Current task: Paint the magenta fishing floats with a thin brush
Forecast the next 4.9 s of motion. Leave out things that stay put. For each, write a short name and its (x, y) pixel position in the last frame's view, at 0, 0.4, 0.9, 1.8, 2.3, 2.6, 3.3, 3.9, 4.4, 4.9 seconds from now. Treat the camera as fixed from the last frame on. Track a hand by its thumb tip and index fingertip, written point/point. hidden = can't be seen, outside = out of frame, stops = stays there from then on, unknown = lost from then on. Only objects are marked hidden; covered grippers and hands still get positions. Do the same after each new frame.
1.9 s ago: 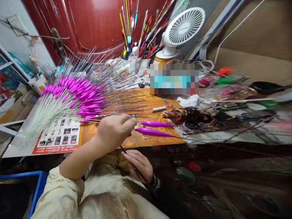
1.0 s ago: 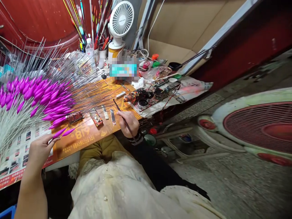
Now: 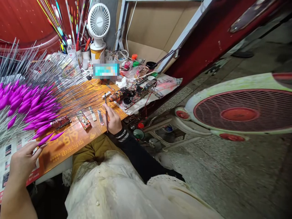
thin dark paintbrush: (106, 113) (111, 121) (80, 147) (80, 148) (80, 147) (82, 149) (83, 152) (91, 165) (88, 166) (87, 157)
pair of magenta fishing floats: (51, 138) (56, 138) (57, 139) (57, 140) (58, 139) (55, 140) (30, 139) hidden hidden hidden
left hand: (40, 145)/(43, 144) (48, 145)/(49, 146) (49, 146)/(50, 148) (49, 147)/(50, 148) (50, 146)/(51, 147) (45, 148)/(46, 150) (20, 147)/(27, 145) unknown
right hand: (104, 115)/(103, 104) (109, 121)/(106, 112) (84, 152)/(75, 149) (83, 151)/(73, 149) (84, 151)/(75, 147) (86, 153)/(77, 151) (87, 154)/(78, 153) (88, 159)/(80, 167) (87, 161)/(79, 170) (89, 157)/(79, 157)

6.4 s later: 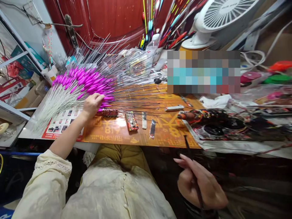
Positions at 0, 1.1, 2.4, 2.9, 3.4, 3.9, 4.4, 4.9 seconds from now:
thin dark paintbrush: hidden hidden (168, 127) (166, 121) (166, 121) (166, 135) (120, 139) (119, 139)
pair of magenta fishing floats: hidden (99, 108) (100, 115) (100, 115) (100, 115) (101, 117) stops
left hand: (105, 100)/(105, 97) (93, 106)/(94, 104) (97, 119)/(99, 116) (97, 119)/(100, 115) (96, 120)/(99, 117) (97, 121)/(99, 119) (98, 122)/(100, 121) (98, 123)/(100, 122)

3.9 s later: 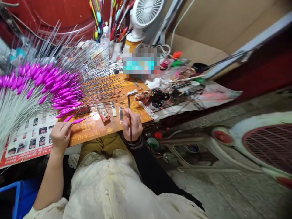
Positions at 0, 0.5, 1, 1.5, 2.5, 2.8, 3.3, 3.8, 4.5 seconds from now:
thin dark paintbrush: (130, 120) (97, 136) (96, 137) (96, 136) (97, 136) (99, 137) (110, 138) (145, 117) (138, 107)
pair of magenta fishing floats: (73, 120) (74, 121) (74, 121) (74, 121) (67, 121) (64, 129) (63, 120) (68, 121) (69, 118)
left hand: (70, 126)/(72, 123) (72, 126)/(74, 125) (72, 127)/(73, 125) (72, 127)/(74, 125) (59, 125)/(60, 122) (57, 130)/(60, 129) (57, 125)/(59, 124) (61, 123)/(61, 125) (60, 122)/(61, 123)
right hand: (124, 119)/(126, 109) (99, 140)/(93, 134) (98, 139)/(91, 133) (98, 139)/(91, 133) (100, 142)/(94, 136) (101, 143)/(95, 138) (113, 145)/(107, 139) (141, 116)/(142, 105) (132, 107)/(137, 95)

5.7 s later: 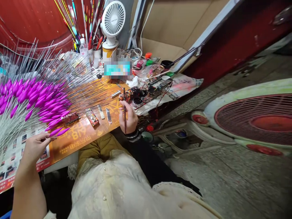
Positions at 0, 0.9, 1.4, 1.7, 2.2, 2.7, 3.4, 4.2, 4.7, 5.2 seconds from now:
thin dark paintbrush: (125, 111) (117, 109) (116, 109) (116, 108) (122, 136) (88, 142) stops
pair of magenta fishing floats: (59, 131) (63, 129) (61, 128) (62, 128) (68, 130) stops
left hand: (52, 138)/(53, 138) (57, 135)/(56, 135) (55, 135)/(54, 135) (56, 135)/(56, 135) (61, 136)/(62, 138) stops
right hand: (122, 111)/(122, 101) (116, 111)/(115, 99) (115, 110)/(114, 98) (115, 110)/(114, 98) (118, 132)/(114, 126) (91, 146)/(83, 143) stops

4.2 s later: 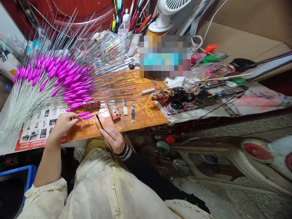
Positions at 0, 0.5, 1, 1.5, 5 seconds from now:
thin dark paintbrush: (104, 131) (105, 131) (105, 131) (157, 141) (179, 109)
pair of magenta fishing floats: (86, 116) (85, 115) (85, 115) (71, 110) hidden
left hand: (79, 119)/(80, 121) (80, 119)/(80, 121) (79, 119)/(80, 121) (63, 115)/(65, 118) unknown
right hand: (104, 135)/(99, 130) (104, 135)/(99, 129) (104, 135)/(100, 128) (143, 138)/(141, 135) (171, 113)/(157, 109)

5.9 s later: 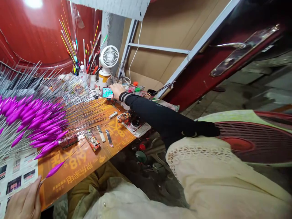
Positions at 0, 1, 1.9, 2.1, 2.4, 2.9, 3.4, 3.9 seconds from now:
thin dark paintbrush: hidden (142, 104) (118, 133) (118, 132) (119, 133) (98, 171) (90, 174) (89, 174)
single magenta fishing float: (54, 170) (60, 161) (61, 155) (60, 156) (63, 155) (67, 159) stops
left hand: (39, 192)/(37, 179) (43, 176)/(49, 169) (46, 167)/(51, 161) (45, 168)/(49, 162) (49, 168)/(53, 162) (57, 168)/(60, 164) stops
right hand: (112, 97)/(110, 88) (133, 106)/(132, 97) (113, 135)/(113, 123) (115, 135)/(113, 123) (115, 135)/(116, 123) (100, 177)/(95, 171) (91, 178)/(83, 175) (91, 177)/(83, 173)

